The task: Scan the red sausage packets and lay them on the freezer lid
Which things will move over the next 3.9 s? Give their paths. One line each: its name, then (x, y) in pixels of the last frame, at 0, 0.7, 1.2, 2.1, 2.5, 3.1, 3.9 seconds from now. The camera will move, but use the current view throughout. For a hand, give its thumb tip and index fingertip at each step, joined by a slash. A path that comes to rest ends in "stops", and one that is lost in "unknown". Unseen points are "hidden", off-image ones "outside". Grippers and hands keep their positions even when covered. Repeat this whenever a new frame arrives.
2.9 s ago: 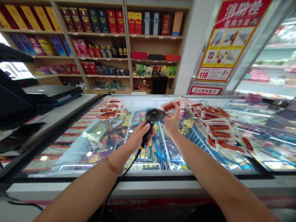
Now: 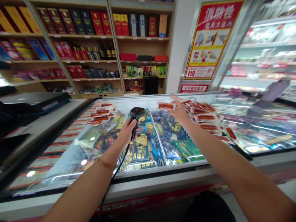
black handheld barcode scanner: (136, 117) (135, 117) (136, 117) (101, 109) (125, 113) (129, 115) (134, 116)
left hand: (138, 119)/(136, 123) (137, 120)/(136, 123) (138, 120)/(136, 124) (105, 110)/(107, 114) (128, 115)/(127, 118) (133, 117)/(132, 119) (136, 120)/(135, 122)

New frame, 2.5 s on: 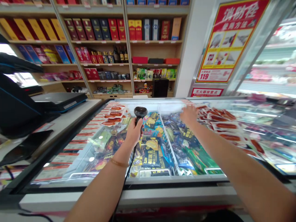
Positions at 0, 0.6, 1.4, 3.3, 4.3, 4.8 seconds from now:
black handheld barcode scanner: (139, 115) (143, 118) (149, 120) hidden (145, 119) (146, 119)
red sausage packet: hidden hidden (168, 113) (113, 113) hidden hidden
left hand: (143, 118)/(141, 120) (147, 121)/(145, 122) (151, 124)/(149, 126) unknown
right hand: (178, 112)/(179, 111) (172, 118)/(175, 116) (168, 117)/(170, 113) (114, 113)/(114, 107) (200, 119)/(200, 117) (180, 119)/(181, 119)

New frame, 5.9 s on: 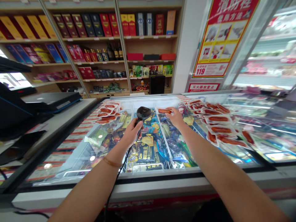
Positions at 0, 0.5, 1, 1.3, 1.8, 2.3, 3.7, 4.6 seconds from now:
black handheld barcode scanner: (142, 117) (146, 118) (146, 119) (134, 114) (96, 112) (105, 111) (136, 115) (144, 119)
red sausage packet: (165, 111) (164, 108) (163, 108) (159, 110) (118, 99) hidden hidden hidden
left hand: (144, 121)/(142, 122) (147, 124)/(145, 127) (147, 124)/(145, 127) (136, 117)/(135, 120) (101, 112)/(104, 113) (112, 110)/(114, 114) (139, 119)/(137, 122) (144, 121)/(143, 124)
right hand: (166, 113)/(166, 110) (165, 111)/(166, 107) (165, 110)/(165, 107) (162, 112)/(161, 108) (119, 99)/(120, 98) (132, 106)/(131, 102) (196, 109)/(194, 107) (172, 121)/(171, 118)

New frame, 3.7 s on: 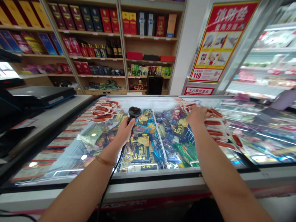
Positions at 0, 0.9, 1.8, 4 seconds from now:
black handheld barcode scanner: (133, 115) (141, 119) (143, 120) (136, 115)
red sausage packet: hidden (166, 120) (160, 111) hidden
left hand: (136, 119)/(134, 122) (142, 122)/(140, 125) (143, 123)/(141, 127) (139, 120)/(136, 122)
right hand: (191, 112)/(190, 110) (168, 123)/(168, 119) (161, 115)/(161, 110) (187, 118)/(192, 115)

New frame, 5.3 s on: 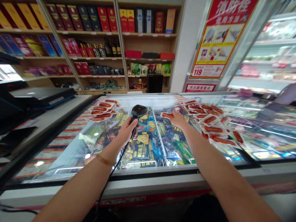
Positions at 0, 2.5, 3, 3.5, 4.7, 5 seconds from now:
black handheld barcode scanner: (137, 115) hidden (129, 111) (136, 114) (144, 117) (145, 118)
red sausage packet: (168, 115) (103, 103) (124, 111) stops
right hand: (170, 118)/(171, 115) (117, 104)/(115, 102) (166, 110)/(165, 108) (180, 114)/(183, 112) (168, 115)/(167, 110) (167, 115)/(166, 110)

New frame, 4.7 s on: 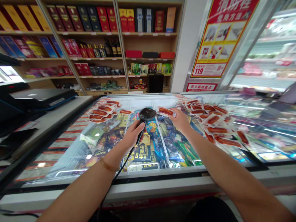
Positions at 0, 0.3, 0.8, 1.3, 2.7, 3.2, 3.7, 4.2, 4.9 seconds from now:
black handheld barcode scanner: (145, 118) (147, 119) (146, 119) (115, 108) (118, 109) (145, 113) (144, 114) (146, 114) (148, 116)
red sausage packet: (166, 112) (165, 111) (164, 113) (128, 107) (86, 134) stops
left hand: (146, 123)/(145, 126) (147, 125)/(146, 129) (146, 124)/(145, 127) (118, 107)/(119, 113) (120, 106)/(122, 114) (148, 114)/(146, 120) (149, 116)/(146, 121) (150, 117)/(147, 121) (152, 118)/(149, 122)
right hand: (170, 115)/(169, 110) (169, 115)/(168, 110) (167, 117)/(166, 111) (131, 110)/(131, 108) (126, 123)/(125, 119) (181, 108)/(181, 105) (184, 106)/(184, 105) (170, 112)/(172, 111) (161, 121)/(164, 117)

